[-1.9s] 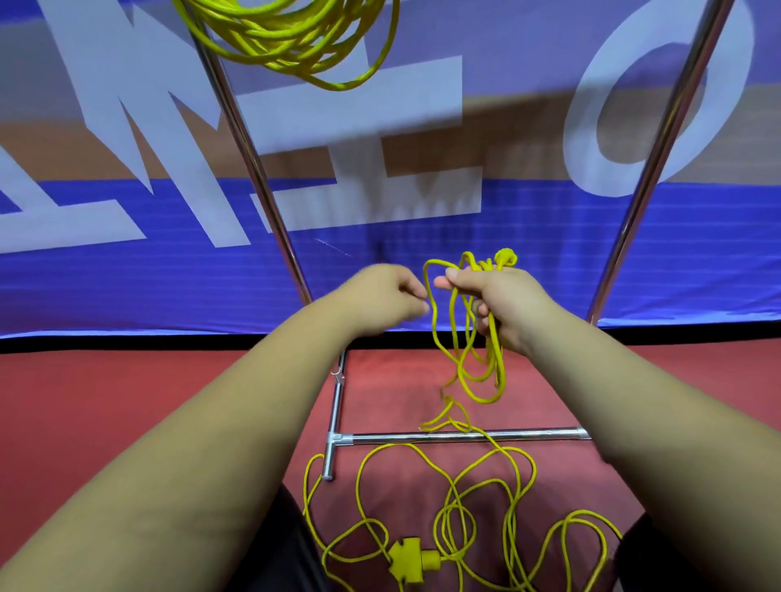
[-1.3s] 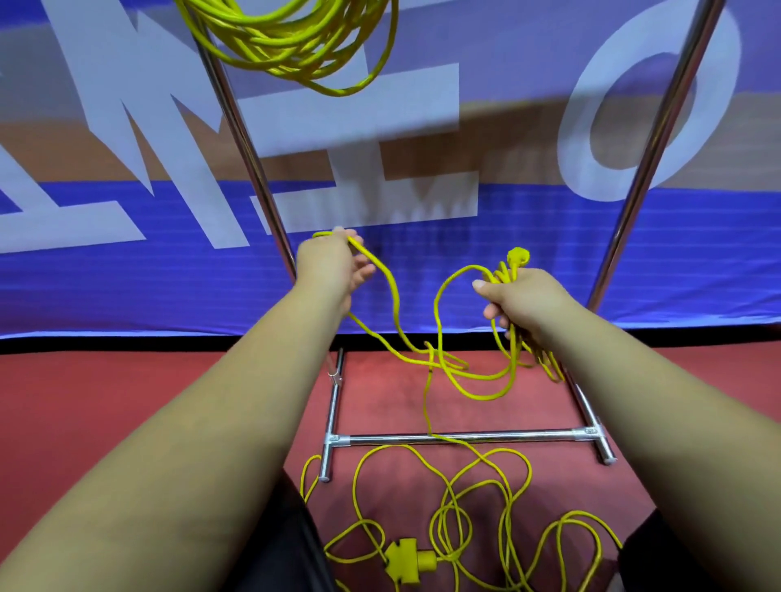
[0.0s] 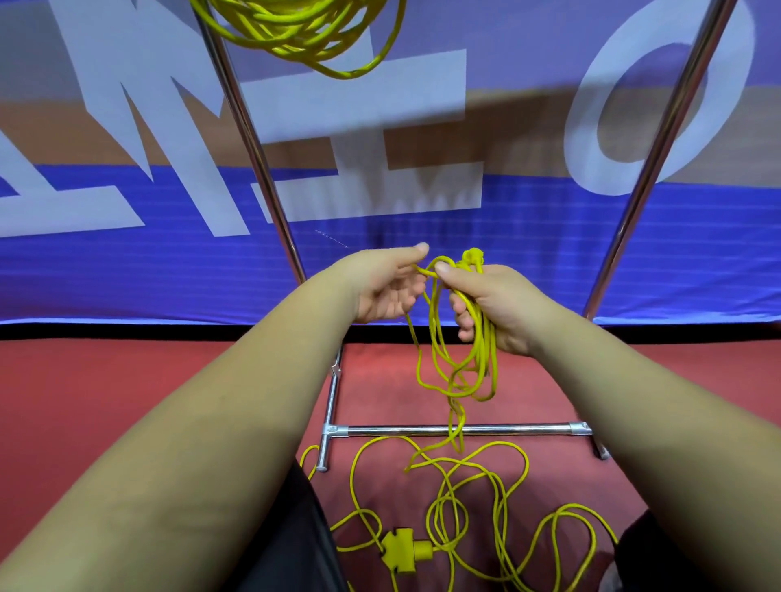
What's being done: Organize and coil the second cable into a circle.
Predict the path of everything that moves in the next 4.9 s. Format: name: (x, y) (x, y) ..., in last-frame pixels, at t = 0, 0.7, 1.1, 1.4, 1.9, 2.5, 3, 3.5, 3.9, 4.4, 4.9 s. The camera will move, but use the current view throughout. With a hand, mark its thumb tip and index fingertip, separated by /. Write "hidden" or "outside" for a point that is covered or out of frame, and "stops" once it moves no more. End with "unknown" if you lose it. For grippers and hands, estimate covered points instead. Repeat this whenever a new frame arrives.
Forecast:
yellow extension cable with plug and socket: (470, 336) (467, 330) (467, 343) (466, 332) (507, 280) (524, 280) (517, 296) (487, 299) (476, 288) (501, 278) (505, 296)
left hand: (428, 254)/(425, 273) (432, 304)/(437, 248) (431, 293)/(437, 296) (441, 279)/(433, 281) (439, 410)/(468, 393) (452, 351)/(440, 358) (388, 289)/(381, 303) (426, 402)/(411, 397) (473, 440)/(480, 420) (401, 428)/(401, 426) (407, 292)/(417, 288)
right hand: (434, 265)/(452, 299) (461, 289)/(446, 282) (446, 274)/(457, 294) (458, 252)/(469, 277) (542, 182)/(539, 208) (553, 188)/(553, 216) (522, 220)/(531, 243) (484, 219)/(491, 244) (506, 189)/(504, 214) (571, 165)/(565, 193) (487, 234)/(501, 255)

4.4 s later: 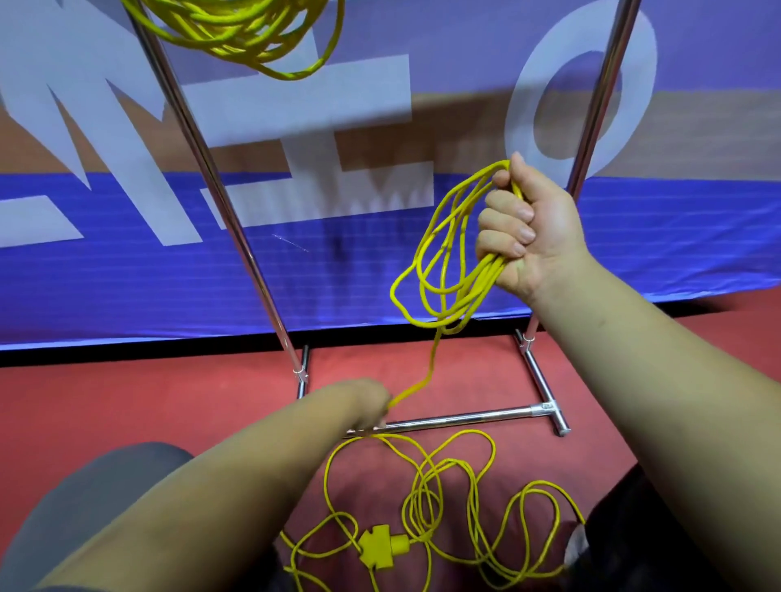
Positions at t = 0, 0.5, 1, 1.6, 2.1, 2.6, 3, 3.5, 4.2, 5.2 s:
yellow extension cable with plug and socket: (454, 269) (458, 285) (441, 319) (423, 355) (424, 344) (423, 343) (425, 325) (429, 311) (456, 311) (453, 301)
left hand: (369, 424)/(370, 422) (366, 288)/(376, 284) (274, 255)/(296, 256) (334, 289)/(328, 301) (350, 276)/(352, 302) (410, 293)/(405, 296) (379, 319)/(379, 318) (392, 292)/(364, 314) (451, 333)/(445, 338) (440, 337)/(422, 336)
right hand: (505, 159)/(502, 184) (436, 227)/(450, 246) (428, 243)/(446, 263) (409, 340)/(433, 323) (407, 303)/(430, 302) (406, 275)/(402, 283) (407, 256)/(416, 271) (422, 241)/(428, 250) (437, 228)/(444, 243) (446, 219)/(440, 233)

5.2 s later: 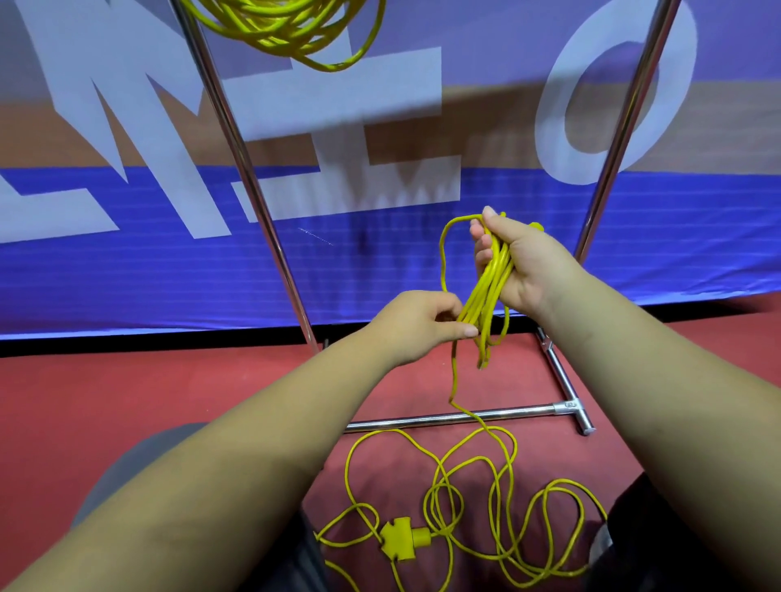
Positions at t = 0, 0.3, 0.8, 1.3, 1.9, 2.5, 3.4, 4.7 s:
yellow extension cable with plug and socket: (486, 293) (482, 296) (469, 332) (476, 333) (505, 277) (523, 269) (509, 279) (499, 252)
left hand: (472, 328)/(453, 328) (473, 332)/(466, 342) (449, 299)/(434, 268) (429, 268)/(423, 273) (439, 391)/(460, 362) (464, 406)/(453, 406) (400, 265)/(396, 276) (392, 395)/(407, 400)
right hand: (480, 211)/(473, 224) (476, 207)/(473, 233) (448, 242)/(440, 275) (454, 260)/(468, 271) (512, 189)/(520, 209) (553, 168)/(558, 191) (508, 193)/(520, 207) (534, 177)/(548, 179)

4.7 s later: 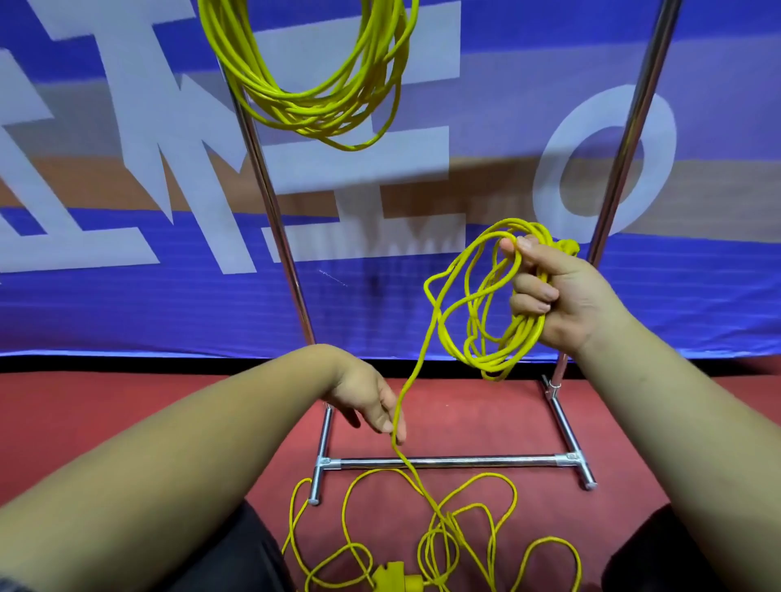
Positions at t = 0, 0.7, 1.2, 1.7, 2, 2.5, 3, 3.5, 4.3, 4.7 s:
yellow extension cable with plug and socket: (488, 305) (505, 384) (497, 397) (476, 368) (455, 365) (461, 366) (462, 353) (467, 352) stops
left hand: (388, 432)/(402, 437) (355, 261)/(377, 250) (370, 295)/(367, 274) (413, 302)/(430, 279) (427, 300)/(434, 274) (429, 341)/(421, 340) (431, 284)/(442, 275) (427, 302)/(438, 277) (417, 288)/(439, 261) (423, 285)/(424, 275)
right hand: (516, 245)/(525, 249) (480, 364)/(487, 356) (480, 369)/(473, 366) (455, 317)/(451, 322) (437, 306)/(428, 322) (442, 292)/(457, 308) (464, 257)/(452, 311) (445, 297)/(452, 303) (445, 277)/(444, 300) (456, 286)/(456, 292)

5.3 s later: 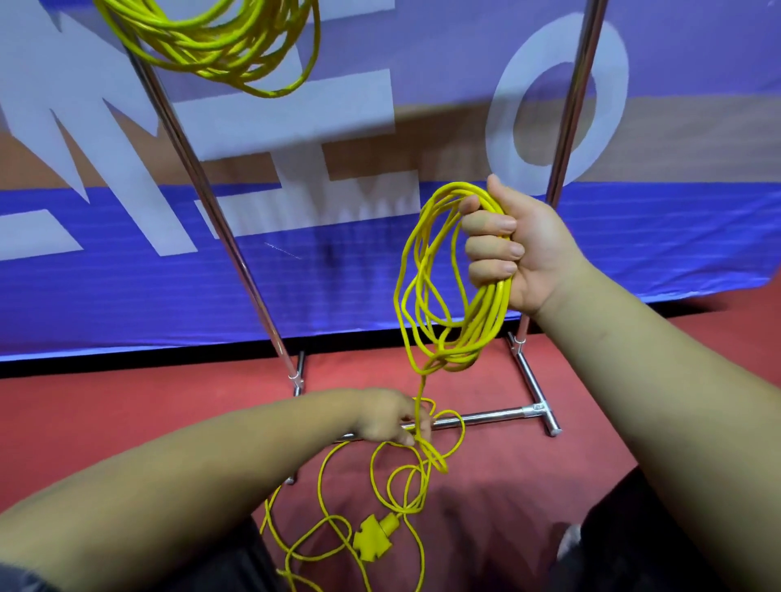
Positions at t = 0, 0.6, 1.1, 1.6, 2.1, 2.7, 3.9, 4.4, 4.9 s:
yellow extension cable with plug and socket: (454, 290) (464, 285) (474, 301) (457, 314) (455, 346) (422, 333) (421, 341) (423, 321) (442, 286)
left hand: (409, 444)/(424, 435) (362, 374)/(339, 382) (327, 312)/(337, 314) (337, 271)/(348, 256) (317, 241)/(332, 248) (362, 289)/(379, 287) (366, 299)/(388, 265) (367, 328)/(387, 289) (418, 376)/(433, 378)
right hand: (481, 183)/(471, 209) (498, 181)/(488, 205) (493, 208)/(481, 229) (438, 225)/(445, 256) (423, 284)/(439, 295) (391, 308)/(411, 309) (380, 278)/(387, 292) (406, 248)/(414, 263) (451, 189)/(441, 211)

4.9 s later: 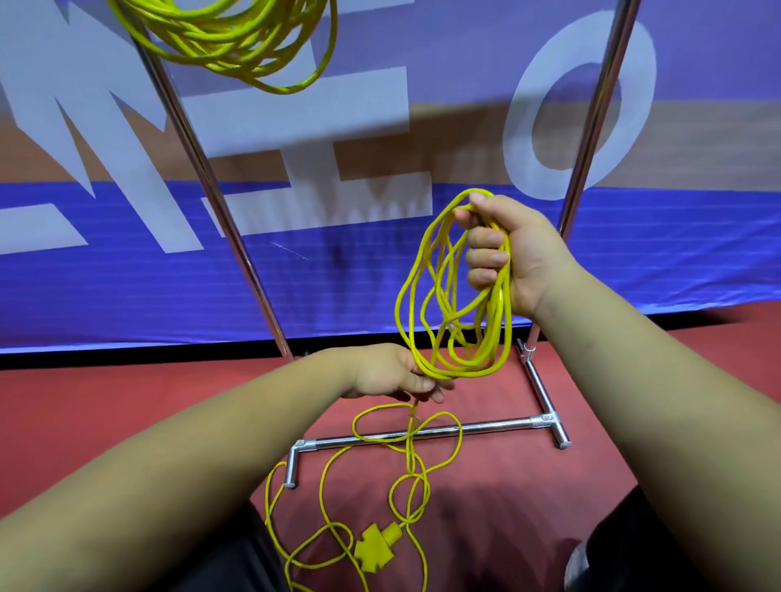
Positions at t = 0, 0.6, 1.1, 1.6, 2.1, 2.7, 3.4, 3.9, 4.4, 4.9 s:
yellow extension cable with plug and socket: (456, 295) (468, 296) (475, 301) (478, 312) (455, 356) (444, 340) (438, 304) (453, 266) (488, 270) (475, 299)
left hand: (427, 386)/(443, 389) (436, 370)/(473, 359) (471, 398)/(477, 329) (455, 361)/(466, 344) (420, 308)/(445, 262) (406, 288)/(425, 267) (408, 322)/(410, 300) (433, 445)/(449, 428) (402, 338)/(396, 351) (397, 268)/(403, 253)
right hand: (470, 195)/(459, 218) (476, 206)/(475, 230) (482, 206)/(485, 228) (470, 228)/(484, 239) (409, 285)/(425, 300) (415, 299)/(426, 298) (436, 263)/(455, 264) (461, 205)/(484, 211) (489, 218)/(511, 223) (465, 254)/(473, 264)

